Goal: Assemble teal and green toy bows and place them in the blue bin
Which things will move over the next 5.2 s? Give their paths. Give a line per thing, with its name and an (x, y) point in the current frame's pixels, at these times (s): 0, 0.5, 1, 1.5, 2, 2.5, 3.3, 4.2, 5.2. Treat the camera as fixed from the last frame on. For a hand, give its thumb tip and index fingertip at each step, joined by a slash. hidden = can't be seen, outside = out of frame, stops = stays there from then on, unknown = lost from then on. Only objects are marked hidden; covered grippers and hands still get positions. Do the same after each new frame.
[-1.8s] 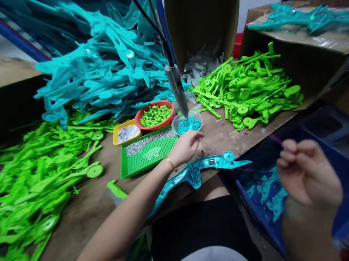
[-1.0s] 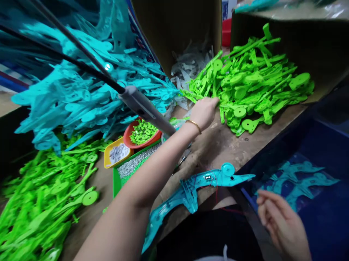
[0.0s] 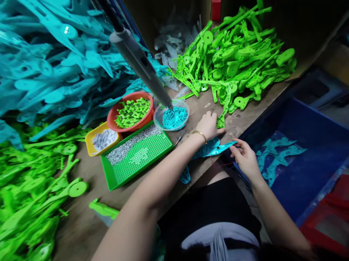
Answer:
teal toy bow body: (184, 173) (170, 180) (162, 172) stops
green plastic bow limb: (222, 116) (216, 139) (209, 135) (204, 138) (208, 133) (210, 131) (212, 126) (210, 131) (208, 132)
thin red and blue wire: (225, 165) (225, 159) (225, 151) (224, 141) (215, 134) (210, 125) (211, 128) (210, 131) (207, 135)
left hand: (224, 129)/(216, 116) (209, 160)/(209, 142) (213, 155)/(204, 143) (227, 156)/(228, 147) (209, 131)/(209, 139) (209, 130)/(210, 129) (211, 134)/(212, 136) (208, 133)/(210, 132) (206, 137)/(206, 138)
right hand: (231, 146)/(232, 140) (224, 152)/(221, 147) (221, 153)/(220, 149) (220, 149)/(231, 125) (226, 134)/(227, 130) (213, 118)/(214, 119) (215, 124)/(212, 123) (214, 132)/(209, 129) (212, 136)/(207, 135)

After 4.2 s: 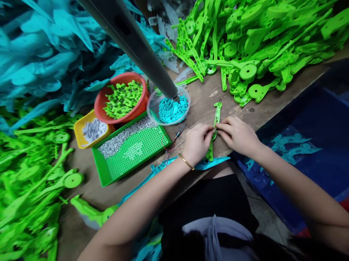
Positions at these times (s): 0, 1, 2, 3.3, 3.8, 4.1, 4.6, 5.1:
green plastic bow limb: (215, 129) (212, 130) (211, 135) (210, 132) stops
thin red and blue wire: (215, 130) (211, 134) (210, 139) stops
left hand: (213, 132)/(215, 131) (210, 136)/(209, 137) (208, 142)/(208, 140) (208, 146)/(210, 142) (207, 146)/(209, 146) stops
right hand: (220, 131)/(214, 127) (217, 136)/(211, 135) (214, 139)/(213, 139) (212, 139)/(210, 139) (214, 142)/(210, 140) (212, 140)/(209, 141) (212, 139)/(206, 141) (212, 141)/(210, 139)

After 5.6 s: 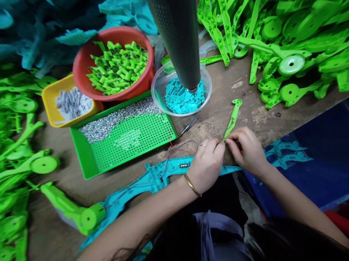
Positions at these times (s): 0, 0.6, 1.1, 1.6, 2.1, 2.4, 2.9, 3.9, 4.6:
left hand: (223, 150)/(224, 148) (223, 150)/(224, 150) (222, 150)/(224, 150) (224, 150)/(225, 147) (223, 150)/(225, 148) (222, 150)/(225, 147) (223, 151)/(226, 149) (222, 152)/(228, 141) (223, 152)/(229, 142)
right hand: (229, 142)/(228, 142) (228, 141)/(229, 142) (231, 145)/(225, 143) (231, 145)/(226, 141) (229, 141)/(229, 143) (229, 145)/(224, 146) (236, 137)/(229, 132) (236, 134)/(231, 131) (237, 133)/(232, 129)

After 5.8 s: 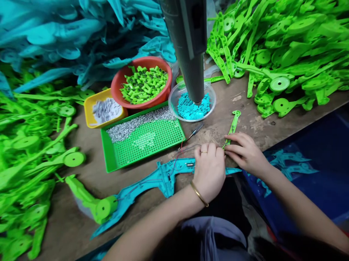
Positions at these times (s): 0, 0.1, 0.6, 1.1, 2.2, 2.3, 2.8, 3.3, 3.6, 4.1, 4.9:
thin red and blue wire: (225, 146) (224, 146) (215, 153) (209, 158) (196, 161) (196, 161) (196, 161) (197, 164) (196, 165) (197, 163) (223, 147)
left hand: (221, 157)/(221, 157) (218, 158)/(218, 159) (198, 167)/(206, 161) (198, 169)/(203, 165) (192, 167)/(193, 169) (191, 167)/(192, 169) (191, 165)/(192, 169) (187, 167)/(196, 170) (186, 168)/(196, 170) (192, 171)/(196, 169) (221, 161)/(225, 153)
right hand: (228, 153)/(225, 151) (228, 154)/(224, 151) (222, 151)/(226, 151) (216, 162)/(213, 157) (203, 170)/(199, 166) (204, 169)/(198, 165) (202, 167)/(200, 166) (199, 168)/(198, 169) (199, 173)/(198, 170) (197, 178)/(197, 169) (227, 148)/(226, 148)

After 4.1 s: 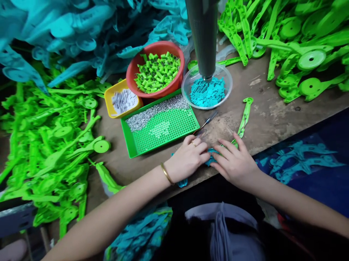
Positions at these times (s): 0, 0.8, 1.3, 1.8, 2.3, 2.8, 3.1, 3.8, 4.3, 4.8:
green plastic bow limb: (241, 130) (241, 127) (241, 126) (243, 123) stops
thin red and blue wire: (211, 151) (238, 135) (237, 136) (240, 131) (242, 129) stops
left hand: (207, 158)/(210, 156) (236, 148)/(240, 141) (235, 148)/(241, 142) (239, 145)/(240, 141) (239, 142)/(242, 134) (239, 142)/(243, 137) (239, 143)/(244, 139) (237, 143)/(241, 141) (235, 143)/(241, 143) (234, 144)/(244, 137)
right hand: (211, 164)/(211, 156) (243, 136)/(242, 136) (244, 143)/(236, 136) (248, 133)/(240, 129) (249, 130)/(244, 128) (249, 125)/(243, 124) (249, 125)/(245, 126) (251, 127)/(244, 124) (260, 90)/(251, 89) (222, 47)/(220, 44)

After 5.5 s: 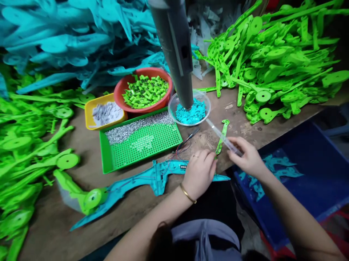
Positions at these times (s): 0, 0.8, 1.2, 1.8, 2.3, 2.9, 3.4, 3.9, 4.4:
translucent plastic cover: (224, 138) (216, 141) (210, 150) (225, 135) (215, 140) (212, 146) (218, 142) (220, 141) (217, 142)
right hand: (229, 150)/(229, 143) (222, 152)/(222, 153) (221, 157)/(218, 154) (230, 146)/(228, 148) (225, 149)/(223, 150) (224, 154)/(221, 151) (224, 153)/(222, 153) (224, 152)/(222, 151) (223, 152)/(224, 154)

